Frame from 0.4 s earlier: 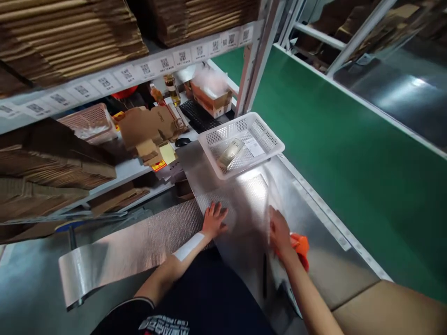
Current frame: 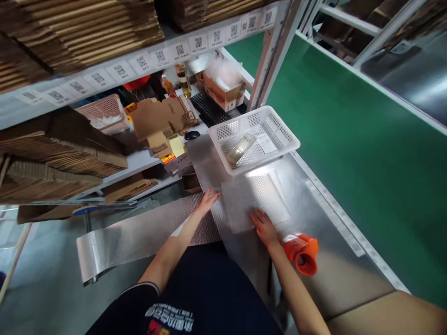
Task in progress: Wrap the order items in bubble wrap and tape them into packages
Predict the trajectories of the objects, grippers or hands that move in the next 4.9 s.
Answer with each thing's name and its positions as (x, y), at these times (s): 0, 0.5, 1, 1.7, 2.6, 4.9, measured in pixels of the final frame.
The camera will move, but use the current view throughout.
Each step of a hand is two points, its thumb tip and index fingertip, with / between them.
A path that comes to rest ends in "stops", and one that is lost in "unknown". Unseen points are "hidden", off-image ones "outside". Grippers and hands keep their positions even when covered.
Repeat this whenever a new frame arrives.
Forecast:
clear bubble wrap sheet: (253, 198) (251, 201) (248, 202) (247, 199) (251, 200) (255, 209)
long bubble wrap strip on roll: (136, 237) (139, 238) (135, 237) (144, 220) (153, 210) (70, 226)
thin black utility knife: (270, 276) (270, 276) (270, 276) (267, 258) (215, 193) (205, 243)
left hand: (218, 195)/(216, 188) (220, 199)/(215, 188) (215, 196)/(220, 191) (212, 192)/(219, 189) (213, 192)/(220, 189) (168, 205)/(168, 191)
right hand: (260, 225)/(249, 215) (257, 226)/(246, 215) (255, 226)/(246, 216) (267, 259)/(268, 260) (216, 202)/(217, 193) (210, 247)/(207, 244)

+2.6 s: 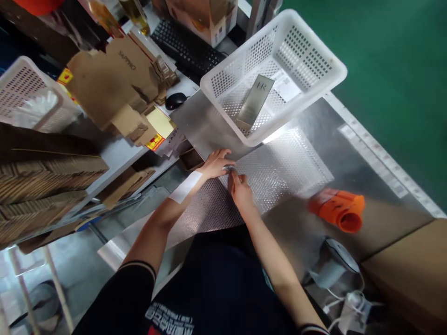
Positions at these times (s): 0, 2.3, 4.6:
clear bubble wrap sheet: (283, 172) (292, 180) (292, 180)
long bubble wrap strip on roll: (164, 228) (68, 269) hidden
small grey-green product box: (254, 102) (254, 102) (319, 153)
thin black utility knife: (232, 174) (244, 241) hidden
left hand: (227, 171)/(234, 166) (180, 205)/(172, 187) (319, 155)/(335, 151)
right hand: (235, 183)/(231, 171) (248, 242)/(242, 238) unknown

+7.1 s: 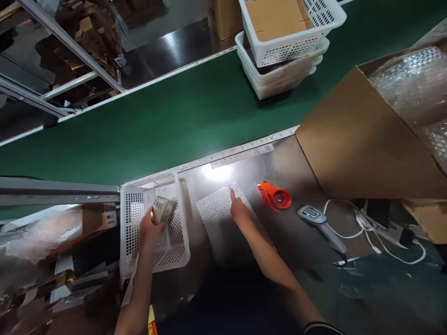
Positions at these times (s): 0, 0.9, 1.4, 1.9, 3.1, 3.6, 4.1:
clear bubble wrap sheet: (223, 223) (224, 227) (226, 225) (228, 226) (222, 240) (231, 236) (244, 231)
thin black utility knife: (232, 193) (233, 196) (241, 213) (256, 249) hidden hidden (389, 289)
left hand: (162, 222)/(153, 204) (227, 191)/(232, 185) (228, 192)/(231, 185) (226, 192)/(230, 185) (217, 215)/(217, 207) unknown
right hand: (236, 206)/(232, 191) (236, 207)/(232, 193) (245, 229)/(239, 211) (260, 267)/(253, 243) unknown

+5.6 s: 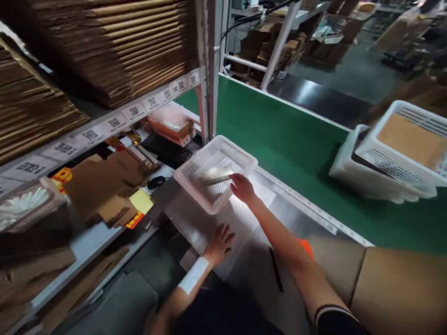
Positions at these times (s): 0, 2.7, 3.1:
clear bubble wrap sheet: (227, 233) (230, 237) (235, 240)
small grey-green product box: (217, 176) (250, 207) (252, 211)
left hand: (233, 252)/(235, 235) (232, 262)/(239, 257) (249, 217)/(257, 198)
right hand: (233, 186)/(229, 178) (263, 200)/(262, 200) (262, 205)/(259, 206)

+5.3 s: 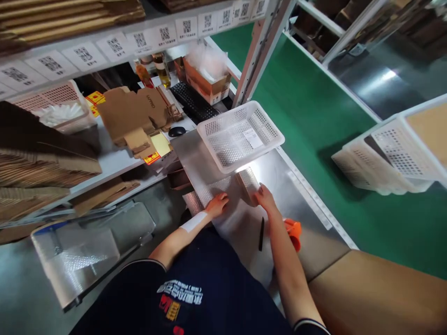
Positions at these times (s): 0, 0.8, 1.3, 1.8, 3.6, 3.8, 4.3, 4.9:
right hand: (255, 192)/(257, 181) (247, 191)/(251, 179) (258, 193)/(256, 187) (257, 194)/(253, 189) (258, 190)/(255, 187) (249, 192)/(257, 183) (254, 191)/(265, 179) (252, 193)/(260, 184)

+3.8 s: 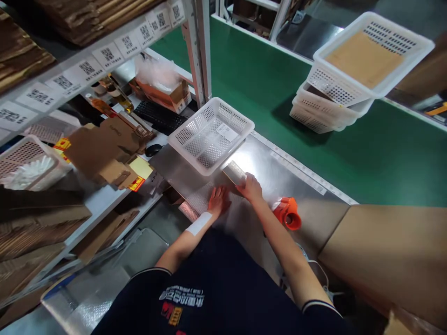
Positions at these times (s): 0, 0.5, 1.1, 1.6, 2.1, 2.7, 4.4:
clear bubble wrap sheet: (218, 194) (223, 196) (224, 195) (226, 194) (228, 197) (227, 198) (216, 199)
small grey-green product box: (235, 175) (239, 173) (237, 175) (244, 182) (245, 182) (239, 182) (226, 184)
left hand: (229, 201)/(230, 189) (229, 202)/(228, 188) (228, 200)/(229, 189) (237, 176)/(244, 167) (235, 177)/(246, 172) (228, 189)/(236, 179) unknown
right hand: (238, 185)/(243, 174) (242, 182)/(249, 168) (241, 185)/(245, 174) (254, 186)/(250, 181) (251, 190)/(245, 185) (245, 195)/(242, 190) (232, 193)/(231, 180)

